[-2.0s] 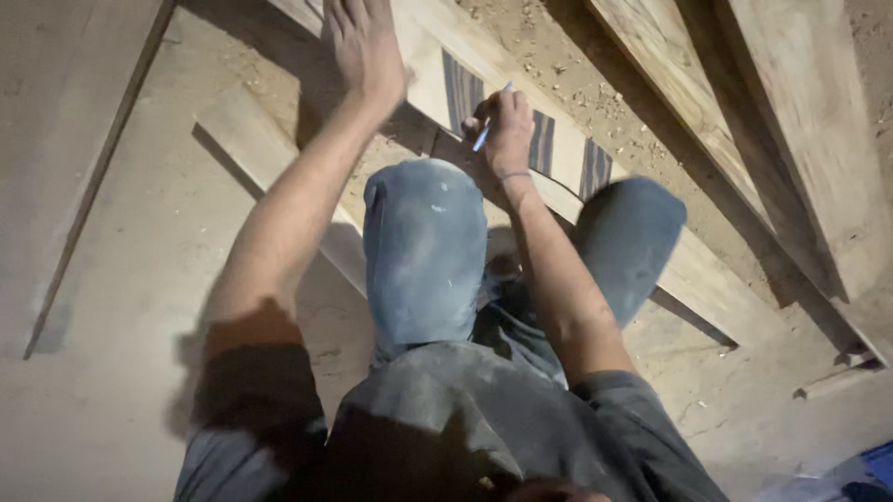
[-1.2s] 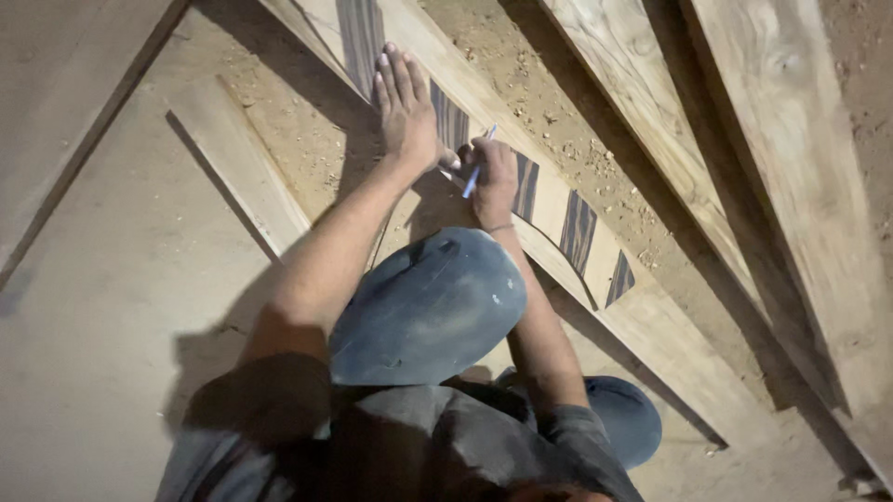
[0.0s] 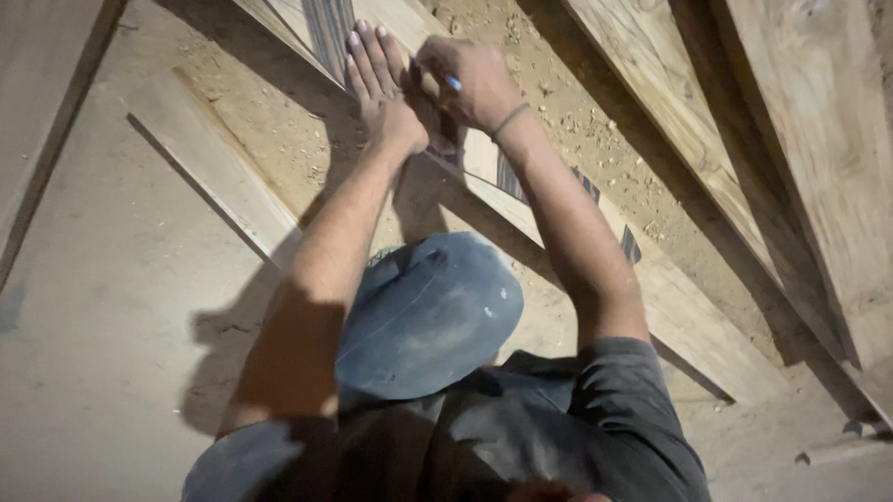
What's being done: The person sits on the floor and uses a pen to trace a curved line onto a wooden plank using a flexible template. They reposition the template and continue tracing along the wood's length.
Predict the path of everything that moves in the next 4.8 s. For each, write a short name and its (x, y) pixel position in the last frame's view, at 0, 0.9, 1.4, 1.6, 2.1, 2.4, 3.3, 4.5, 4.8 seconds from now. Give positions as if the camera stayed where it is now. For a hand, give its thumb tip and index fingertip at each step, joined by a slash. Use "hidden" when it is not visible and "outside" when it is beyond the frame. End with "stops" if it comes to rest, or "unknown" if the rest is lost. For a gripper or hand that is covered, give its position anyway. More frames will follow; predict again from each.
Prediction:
blue pen: (449, 81) (509, 164) (616, 225) (616, 239) (437, 211) (435, 205) (539, 255) (583, 299) (553, 204)
curved striped template: (435, 106) (413, 113) (414, 110) (414, 109) (415, 113) (415, 113) (418, 112) (400, 100) (404, 100)
left hand: (421, 109)/(373, 24) (439, 148)/(350, 37) (438, 144)/(349, 33) (437, 144)/(352, 33) (432, 146)/(352, 41) (432, 147)/(351, 45) (437, 141)/(348, 30) (414, 123)/(334, 12) (425, 128)/(339, 16)
right hand: (421, 75)/(421, 61) (504, 149)/(507, 145) (611, 209)/(611, 210) (611, 219)/(611, 215) (429, 205)/(435, 189) (425, 192)/(431, 180) (540, 235)/(543, 232) (590, 282)/(589, 279) (551, 184)/(552, 183)

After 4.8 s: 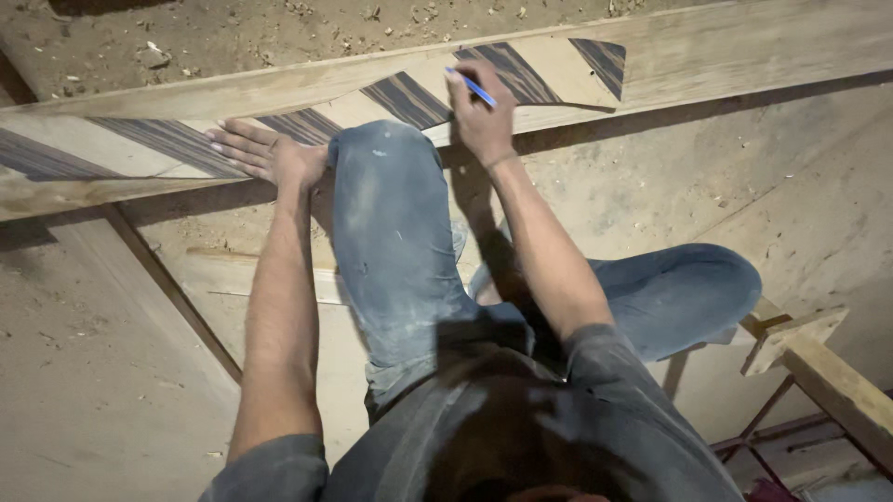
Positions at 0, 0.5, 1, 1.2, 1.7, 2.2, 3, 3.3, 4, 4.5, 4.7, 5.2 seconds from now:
blue pen: (473, 88) (439, 66) (579, 46) (596, 65) (518, 60) (566, 56) (630, 65) (610, 56) (655, 90) (649, 103) (642, 92) (635, 97)
curved striped template: (307, 127) (308, 127) (315, 128) (314, 127) (306, 142) (305, 146) (292, 139) (290, 132) (344, 110) (337, 128) (342, 126) (344, 126)
left hand: (341, 128)/(213, 125) (346, 125)/(214, 124) (351, 135)/(218, 125) (349, 138)/(218, 124) (343, 146)/(212, 135) (341, 152)/(207, 138) (330, 150)/(198, 131) (325, 137)/(189, 116) (344, 88)/(248, 58) (577, 97)/(603, 63) (581, 94)/(600, 65) (570, 103)/(589, 75)
right hand: (453, 76)/(455, 72) (424, 60)/(428, 55) (557, 28)/(557, 33) (578, 48)/(578, 47) (502, 56)/(508, 47) (553, 50)/(552, 52) (621, 46)/(625, 46) (599, 42)/(603, 38) (651, 69)/(650, 65) (636, 89)/(637, 83) (630, 79)/(630, 71) (625, 84)/(627, 73)

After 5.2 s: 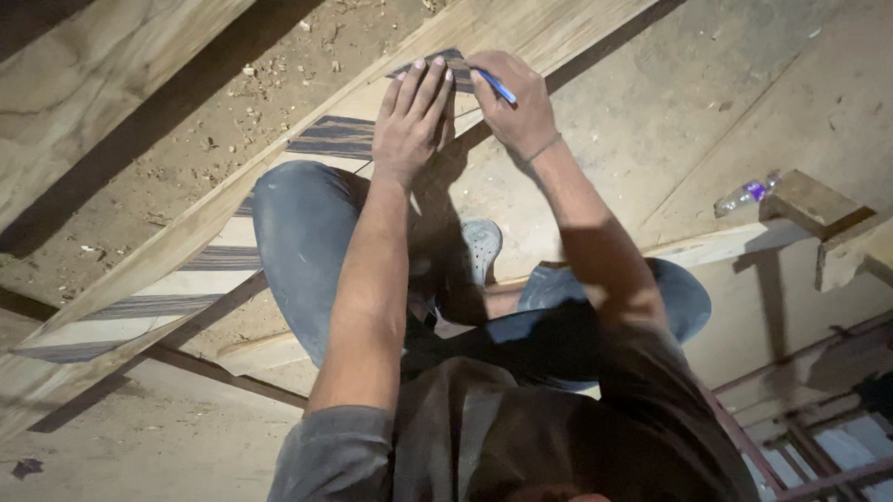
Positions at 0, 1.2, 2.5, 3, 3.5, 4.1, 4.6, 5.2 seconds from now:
blue pen: (494, 85) (512, 123) (464, 162) (381, 199) (466, 149) (521, 120) (508, 128) (505, 123)
right hand: (476, 77)/(473, 64) (494, 111)/(490, 96) (447, 151)/(447, 140) (379, 181)/(371, 173) (455, 138)/(452, 120) (508, 111)/(507, 97) (494, 119)/(491, 104) (495, 115)/(493, 99)

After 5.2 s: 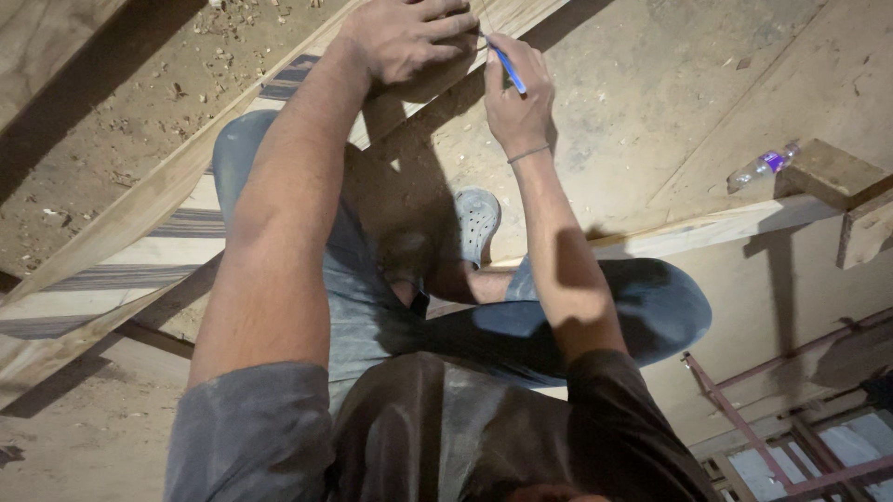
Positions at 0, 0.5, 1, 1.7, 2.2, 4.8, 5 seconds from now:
blue pen: (507, 67) (526, 89) (502, 78) (533, 72) (575, 31) (457, 115) (346, 167)
curved striped template: (198, 220) (201, 220) (198, 221) (198, 219) (199, 219) (217, 216) (213, 231)
left hand: (423, 62)/(465, 44) (426, 62)/(467, 44) (431, 61)/(470, 42) (423, 61)/(467, 43) (436, 56)/(471, 35) (282, 134)/(335, 78) (293, 163)/(312, 108)
right hand: (496, 57)/(493, 38) (513, 75)/(513, 58) (489, 67)/(489, 52) (520, 56)/(521, 38) (545, 19)/(538, 11) (413, 100)/(408, 91) (320, 173)/(321, 159)

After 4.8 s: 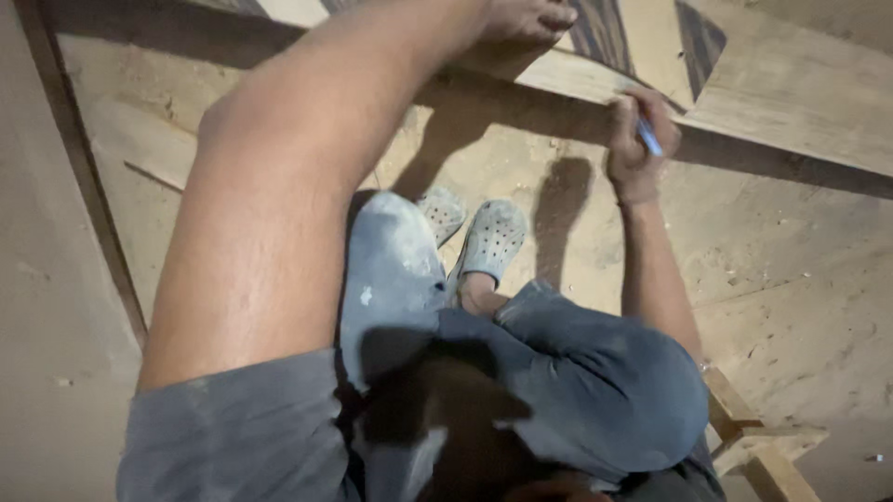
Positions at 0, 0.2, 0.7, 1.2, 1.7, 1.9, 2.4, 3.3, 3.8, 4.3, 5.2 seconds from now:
blue pen: (647, 135) (518, 88) (579, 98) (704, 129) (699, 130) (691, 136) (694, 158) (706, 162) (691, 151) (713, 163) (704, 104)
curved striped template: (314, 8) (315, 10) outside outside outside outside outside outside outside outside outside
left hand: (458, 16)/(547, 27) (458, 42)/(529, 20) (472, 17)/(548, 33) (447, 37)/(544, 40) (618, 105)/(658, 88) (627, 113)/(643, 99) (620, 115)/(638, 94) (615, 119)/(651, 99) (626, 114)/(671, 96) (654, 118)/(673, 105) (415, 9)/outside
right hand: (629, 92)/(629, 84) (492, 69)/(505, 60) (568, 73)/(575, 68) (696, 98)/(715, 104) (692, 98)/(712, 100) (698, 99)/(713, 105) (698, 132)/(693, 126) (717, 133)/(712, 126) (696, 126)/(693, 120) (724, 135)/(730, 124) (694, 81)/(707, 71)

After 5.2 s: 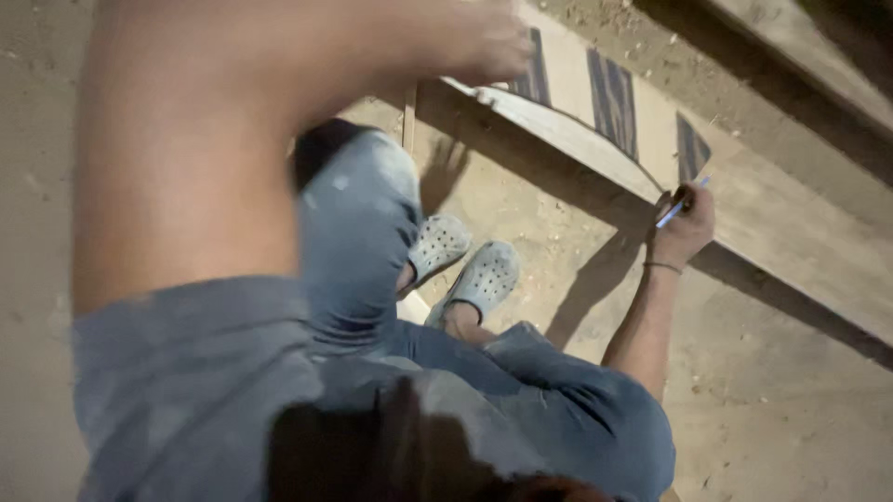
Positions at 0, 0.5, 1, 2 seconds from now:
blue pen: (678, 206) (683, 202) (685, 205) outside
curved striped template: (530, 67) (441, 26) (453, 34) (414, 7)
left hand: (470, 71)/(477, 59) (451, 16)/outside unknown
right hand: (673, 187)/(683, 181) (676, 179)/(683, 175) (678, 181)/(683, 176) (477, 72)/outside

